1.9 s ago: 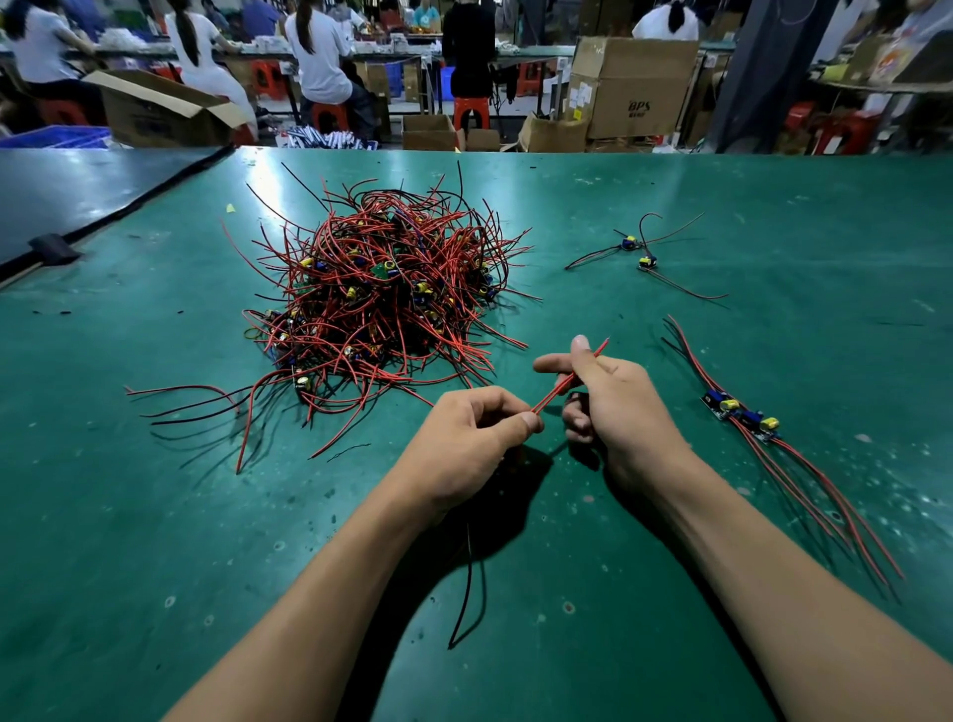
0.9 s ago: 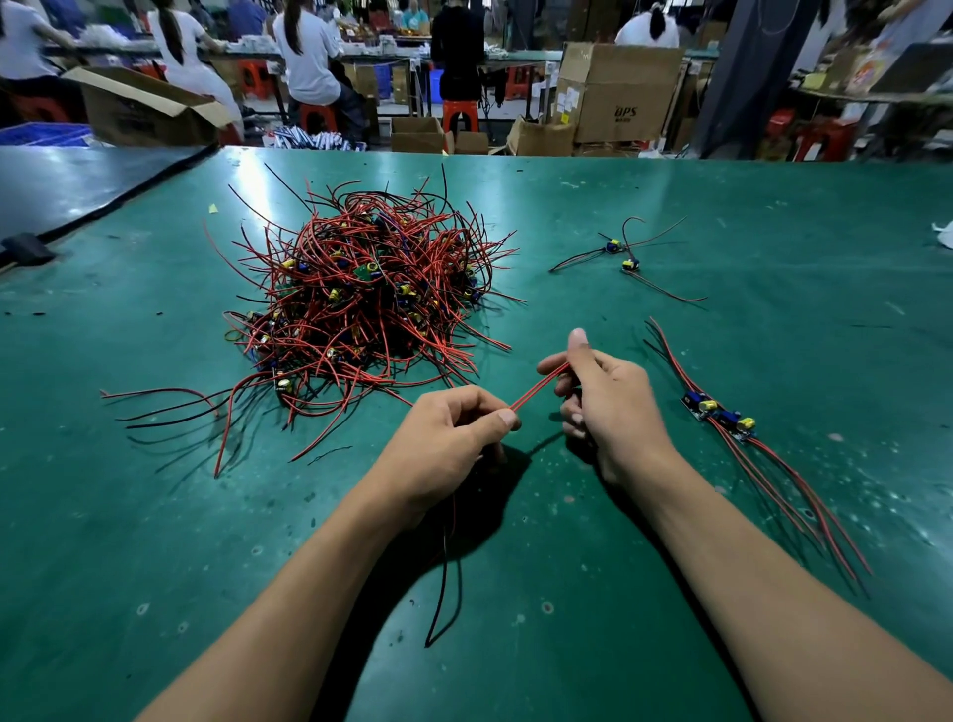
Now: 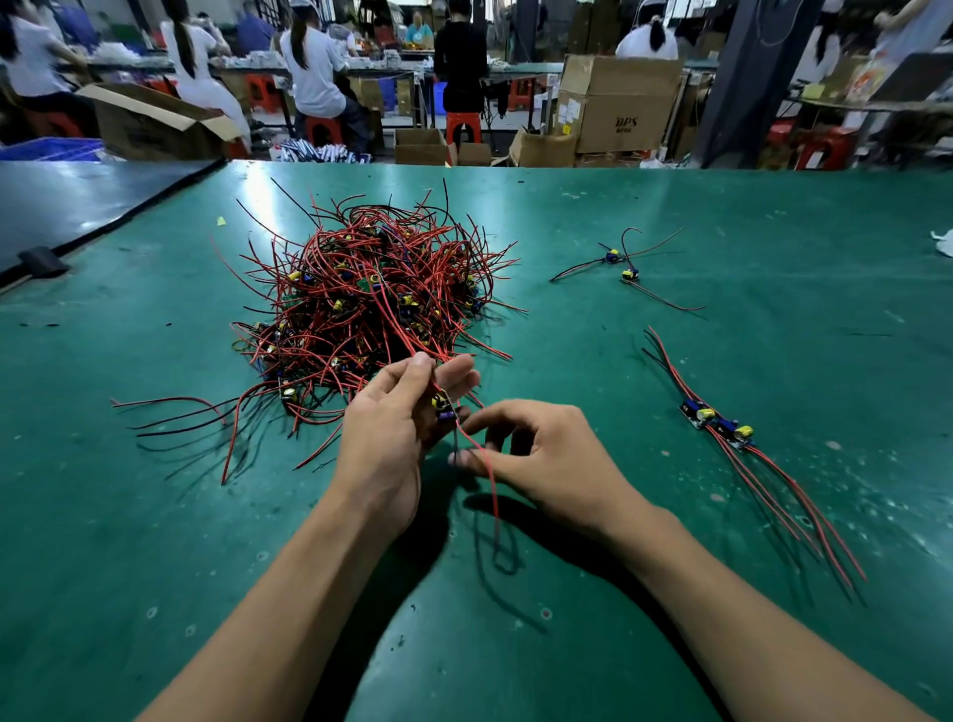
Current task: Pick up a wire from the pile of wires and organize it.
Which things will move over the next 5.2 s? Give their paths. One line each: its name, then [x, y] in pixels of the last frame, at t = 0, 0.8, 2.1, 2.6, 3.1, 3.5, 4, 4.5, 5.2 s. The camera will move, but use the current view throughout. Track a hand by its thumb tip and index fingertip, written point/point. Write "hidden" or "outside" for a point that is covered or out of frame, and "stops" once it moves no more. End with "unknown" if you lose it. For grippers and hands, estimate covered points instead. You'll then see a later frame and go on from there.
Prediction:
small circuit board with red and black wires: [444, 408] [499, 396] [521, 462] [518, 445] [507, 457] [504, 462] [502, 468] [506, 469] [492, 475]
left hand: [428, 354]/[433, 361] [492, 420]/[510, 382] [518, 454]/[513, 430] [512, 443]/[496, 419] [516, 426]/[520, 428] [517, 430]/[523, 435] [514, 439]/[527, 442] [518, 438]/[533, 437] [519, 436]/[530, 445]
right hand: [451, 457]/[464, 435] [535, 361]/[512, 378] [488, 417]/[489, 407] [521, 381]/[512, 388] [510, 388]/[508, 388] [508, 381]/[505, 391] [490, 401]/[468, 415] [524, 365]/[484, 395] [513, 386]/[503, 404]

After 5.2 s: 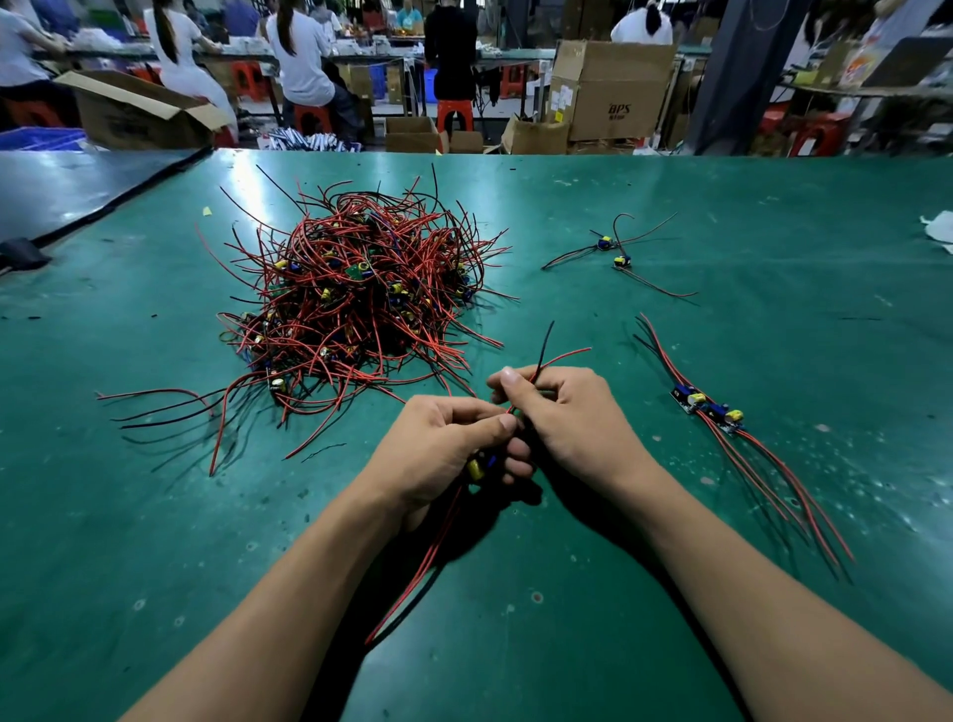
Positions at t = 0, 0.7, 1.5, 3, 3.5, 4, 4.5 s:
small circuit board with red and black wires: [482, 463] [486, 462] [476, 465] [459, 489] [456, 491] [461, 485] [464, 469]
left hand: [509, 423]/[520, 432] [512, 419]/[523, 426] [510, 419]/[529, 431] [513, 412]/[529, 431] [505, 412]/[514, 431] [511, 415]/[518, 432] [471, 364]/[503, 391]
right hand: [503, 373]/[494, 392] [498, 363]/[497, 402] [528, 349]/[485, 369] [543, 335]/[501, 376] [497, 372]/[495, 393] [537, 342]/[516, 384] [566, 320]/[522, 360]

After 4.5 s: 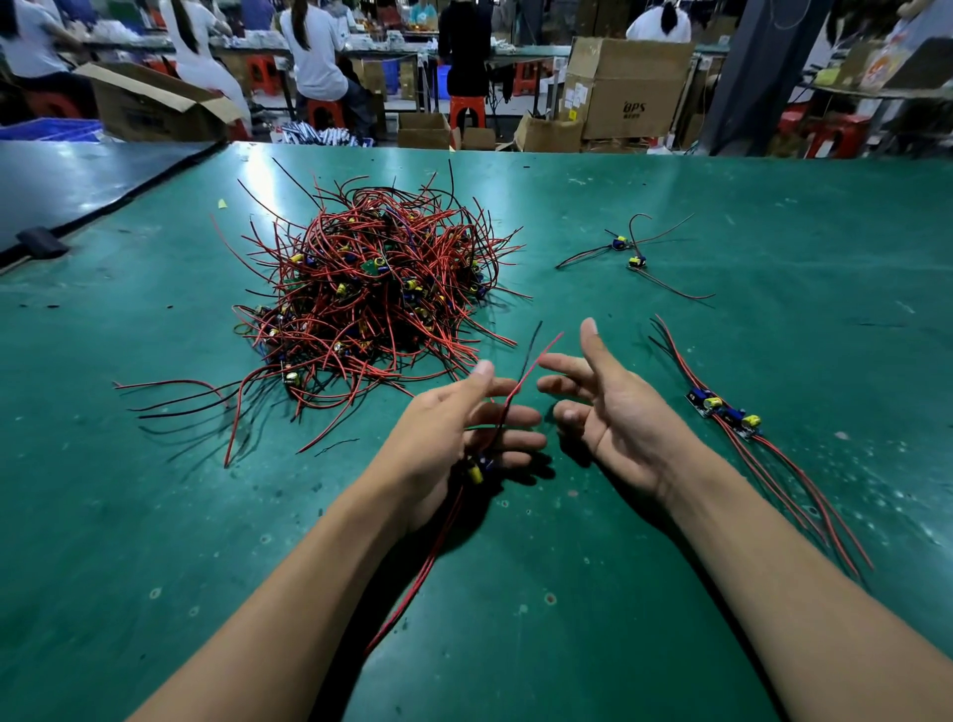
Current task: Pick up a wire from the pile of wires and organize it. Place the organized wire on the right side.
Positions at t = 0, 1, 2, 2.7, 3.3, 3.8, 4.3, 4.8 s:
small circuit board with red and black wires: [478, 467] [620, 419] [708, 411] [685, 415] [719, 406] [722, 398] stops
bundle of straightened wired circuit boards: [725, 412] [725, 412] [726, 415] [717, 399] [724, 401] [743, 388] stops
left hand: [487, 362]/[518, 389] [425, 338]/[483, 358] [432, 340]/[503, 374] [434, 339]/[504, 375] [436, 340]/[505, 377] [438, 344]/[503, 381] [445, 347]/[493, 370] [425, 348]/[464, 362]
right hand: [583, 319]/[537, 359] [577, 383]/[567, 371] [659, 378]/[649, 370] [633, 389]/[607, 364] [676, 375]/[681, 360] [583, 381]/[581, 371] [565, 385]/[566, 372] [489, 331]/[496, 316]

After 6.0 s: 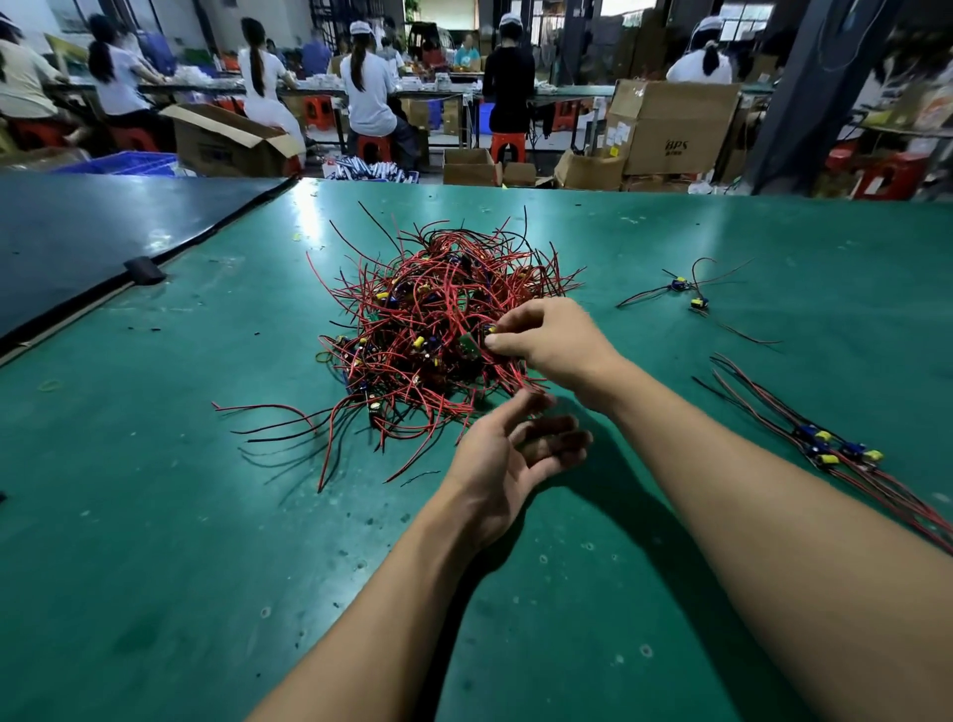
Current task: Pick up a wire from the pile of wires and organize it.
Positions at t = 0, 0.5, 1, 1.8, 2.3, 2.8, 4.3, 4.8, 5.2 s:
small circuit board with red and black wires: [490, 332] [603, 423] [597, 447] [602, 444] [593, 450] [620, 458] [599, 481] [590, 500] [593, 502]
left hand: [535, 397]/[558, 402] [559, 402]/[582, 403] [587, 428]/[591, 432] [610, 470]/[598, 441] [594, 489]/[597, 450] [620, 466]/[622, 459] [607, 454]/[616, 467] [612, 459]/[619, 471] [629, 468]/[636, 488]
right hand: [488, 342]/[498, 337] [616, 411]/[621, 401] [599, 431]/[592, 425] [607, 420]/[612, 425] [603, 431]/[609, 429] [614, 423]/[610, 428] [616, 416]/[616, 420] [610, 417]/[619, 435] [600, 443]/[573, 436]

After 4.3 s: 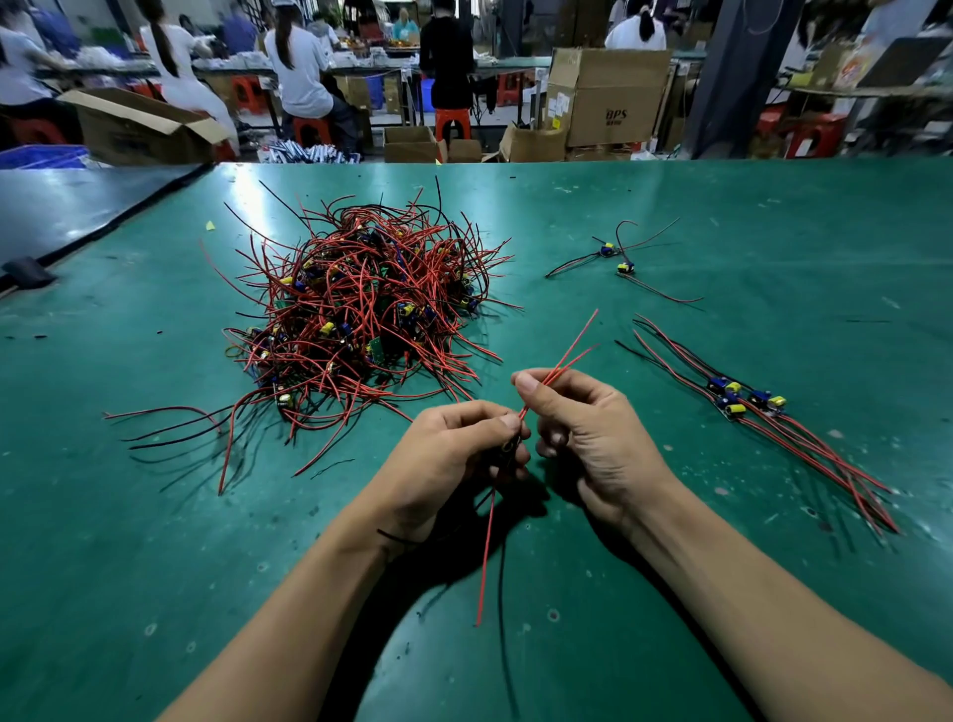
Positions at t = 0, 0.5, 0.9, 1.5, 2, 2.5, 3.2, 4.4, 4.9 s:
small circuit board with red and black wires: [506, 451] [503, 471] [501, 473] [497, 470] [501, 474] [492, 475] [490, 472] [462, 423] [536, 373]
left hand: [516, 423]/[523, 435] [524, 428]/[532, 439] [534, 435]/[544, 454] [525, 430]/[524, 449] [529, 429]/[538, 443] [518, 434]/[523, 452] [526, 433]/[529, 450] [445, 375]/[449, 376] [479, 390]/[489, 376]
right hand: [518, 384]/[520, 388] [518, 386]/[528, 402] [502, 413]/[482, 408] [532, 376]/[532, 388] [533, 373]/[521, 408] [503, 402]/[495, 418] [582, 342]/[545, 401] [460, 463]/[494, 469] [544, 365]/[535, 384]

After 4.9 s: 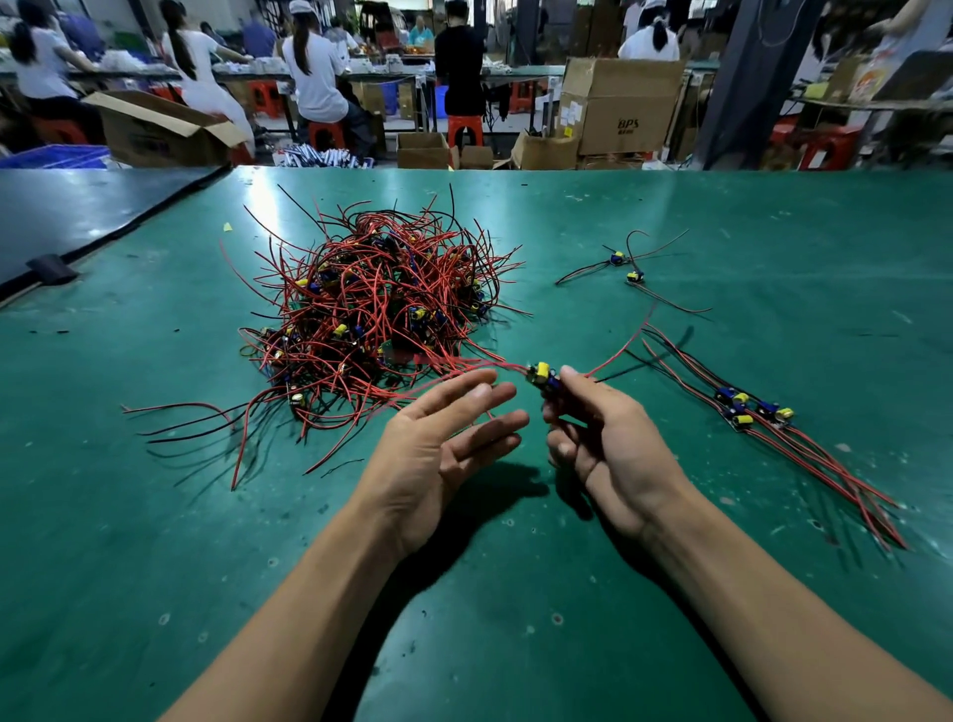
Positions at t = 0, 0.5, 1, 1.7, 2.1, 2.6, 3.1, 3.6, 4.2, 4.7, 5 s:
small circuit board with red and black wires: [545, 378] [531, 454] [526, 465] [513, 464] [505, 468] [511, 469] [512, 468] [513, 478] [505, 489] stops
left hand: [489, 393]/[499, 380] [535, 435]/[522, 436] [538, 457]/[543, 446] [529, 442]/[542, 445] [535, 435]/[536, 445] [528, 440]/[538, 448] [533, 443]/[543, 449] [538, 438]/[553, 441] [531, 444]/[540, 450] stops
right hand: [554, 371]/[544, 389] [517, 417]/[536, 435] [541, 380]/[549, 410] [542, 381]/[544, 402] [507, 409]/[486, 413] [507, 418]/[488, 420] [543, 377]/[546, 391] [551, 371]/[541, 404] [575, 352]/[587, 390] [533, 385]/[520, 419] [565, 361]/[550, 388]

